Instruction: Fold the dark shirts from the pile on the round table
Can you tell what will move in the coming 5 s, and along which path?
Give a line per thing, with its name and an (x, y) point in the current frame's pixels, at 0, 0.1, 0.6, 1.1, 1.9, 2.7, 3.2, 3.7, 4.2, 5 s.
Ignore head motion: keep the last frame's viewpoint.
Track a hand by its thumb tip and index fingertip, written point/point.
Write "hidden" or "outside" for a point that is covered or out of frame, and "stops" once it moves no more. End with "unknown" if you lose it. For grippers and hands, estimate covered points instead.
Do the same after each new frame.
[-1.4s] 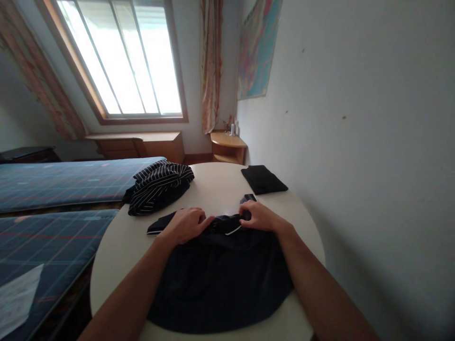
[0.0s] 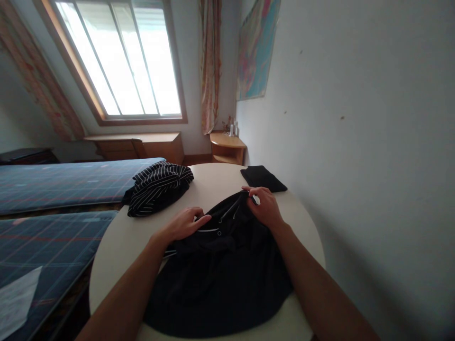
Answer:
left hand: (211, 216)/(204, 224) (211, 218)/(202, 222) (202, 203)/(198, 203) (212, 212)/(212, 203) (207, 209)/(206, 208) (210, 218)/(213, 217) (208, 215)/(211, 215) (214, 212)/(217, 212) (218, 227)/(222, 222) (201, 200)/(204, 197)
right hand: (250, 198)/(249, 197) (250, 197)/(250, 197) (249, 194)/(246, 189) (228, 216)/(226, 197) (240, 196)/(238, 194) (247, 200)/(243, 199) (223, 213)/(222, 198) (242, 199)/(237, 197) (245, 202)/(235, 200) (247, 201)/(233, 201)

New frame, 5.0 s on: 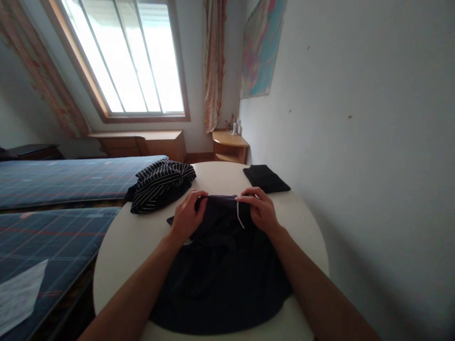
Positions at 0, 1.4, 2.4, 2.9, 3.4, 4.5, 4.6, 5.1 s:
dark navy polo shirt with white trim: (223, 260) (223, 258) (224, 255) (223, 252) (219, 248) (223, 245) (224, 241) (227, 225)
left hand: (204, 199)/(207, 196) (199, 201)/(205, 195) (194, 195)/(196, 196) (187, 173)/(188, 173) (163, 164)/(165, 168) (210, 189)/(210, 187) (209, 182)/(209, 181) (209, 163)/(208, 162)
right hand: (250, 201)/(236, 200) (249, 193)/(247, 185) (262, 185)/(264, 178) (253, 176)/(255, 176) (226, 176)/(219, 168) (262, 193)/(262, 192) (262, 184)/(263, 182) (265, 160)/(266, 156)

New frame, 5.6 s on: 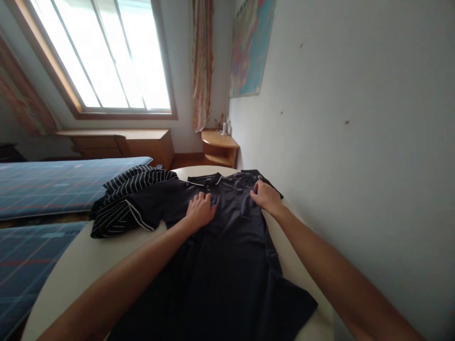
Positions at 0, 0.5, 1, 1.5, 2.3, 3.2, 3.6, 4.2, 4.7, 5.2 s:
dark navy polo shirt with white trim: (215, 248) (210, 254) (209, 246) (208, 256) (211, 256) (216, 249) stops
left hand: (215, 205)/(210, 195) (202, 214)/(200, 204) (206, 218)/(205, 206) (216, 246)/(220, 232) (162, 220)/(168, 207) unknown
right hand: (252, 191)/(255, 189) (261, 217)/(263, 221) (262, 225)/(257, 209) (222, 232)/(220, 218) (234, 237)/(232, 218) (246, 227)/(240, 212) (245, 231)/(239, 215) stops

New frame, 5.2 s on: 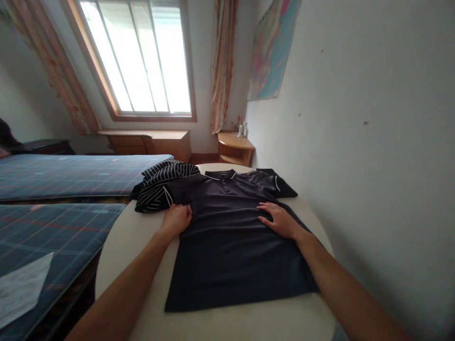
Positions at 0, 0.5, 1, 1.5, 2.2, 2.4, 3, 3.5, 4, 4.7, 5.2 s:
dark navy polo shirt with white trim: (232, 233) (232, 233) (232, 233) (232, 234) (232, 235) (231, 234) (226, 238) (224, 242) (225, 243) (225, 234) (233, 229)
left hand: (188, 214)/(187, 217) (183, 220)/(186, 213) (188, 207)/(185, 197) (190, 196)/(194, 188) (191, 182)/(193, 179) (187, 162)/(189, 162) (183, 167)/(183, 159) (215, 204)/(215, 199) (217, 207)/(215, 196) (230, 190)/(230, 185) (234, 175)/(234, 179)
right hand: (259, 218)/(257, 209) (260, 217)/(257, 208) (261, 214)/(261, 209) (261, 214)/(261, 209) (258, 217)/(256, 209) (250, 228)/(243, 214) (212, 308)/(194, 266) (237, 224)/(236, 210) (242, 207)/(245, 200) (266, 183)/(264, 178) (276, 178)/(277, 170)

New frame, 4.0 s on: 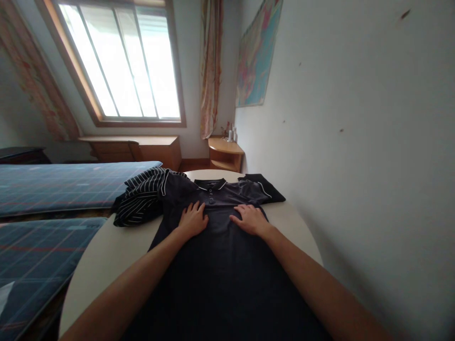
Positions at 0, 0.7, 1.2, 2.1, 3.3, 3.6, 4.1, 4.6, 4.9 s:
dark navy polo shirt with white trim: (215, 254) (215, 244) (223, 238) (215, 241) (214, 243) (214, 244) (212, 240) stops
left hand: (206, 216)/(204, 205) (219, 197)/(220, 192) (223, 182)/(224, 185) (262, 269)/(273, 244) (231, 214)/(232, 203) stops
right hand: (231, 215)/(235, 207) (255, 188)/(253, 184) (265, 183)/(265, 175) (267, 188)/(271, 181) (255, 203)/(258, 204) (258, 204)/(259, 206) (240, 182)/(238, 181) stops

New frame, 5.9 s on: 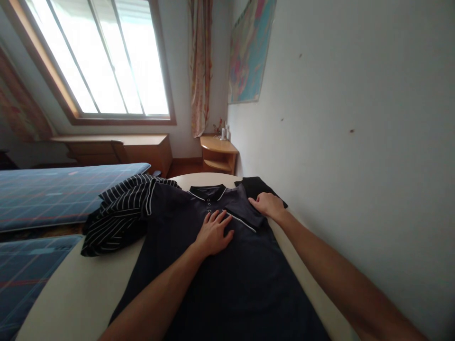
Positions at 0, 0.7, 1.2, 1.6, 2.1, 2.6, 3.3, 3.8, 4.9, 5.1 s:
dark navy polo shirt with white trim: (208, 262) (207, 267) (206, 270) (204, 270) (204, 269) (205, 274) (202, 276) (201, 275) (203, 276) (200, 281)
left hand: (233, 232)/(233, 217) (230, 233)/(232, 218) (224, 220)/(227, 213) (215, 220)/(217, 210) (218, 219)/(222, 209) (218, 219)/(228, 216) (215, 221)/(220, 215) (217, 223)/(218, 212) (230, 278)/(243, 269) outside/(264, 330)
right hand: (249, 198)/(257, 205) (257, 212)/(259, 207) (235, 214)/(236, 205) (226, 237)/(227, 224) (231, 239)/(234, 232) (240, 264)/(239, 253) (234, 326)/(218, 290) (226, 268)/(221, 261) (244, 266)/(248, 270) (239, 244)/(239, 244)

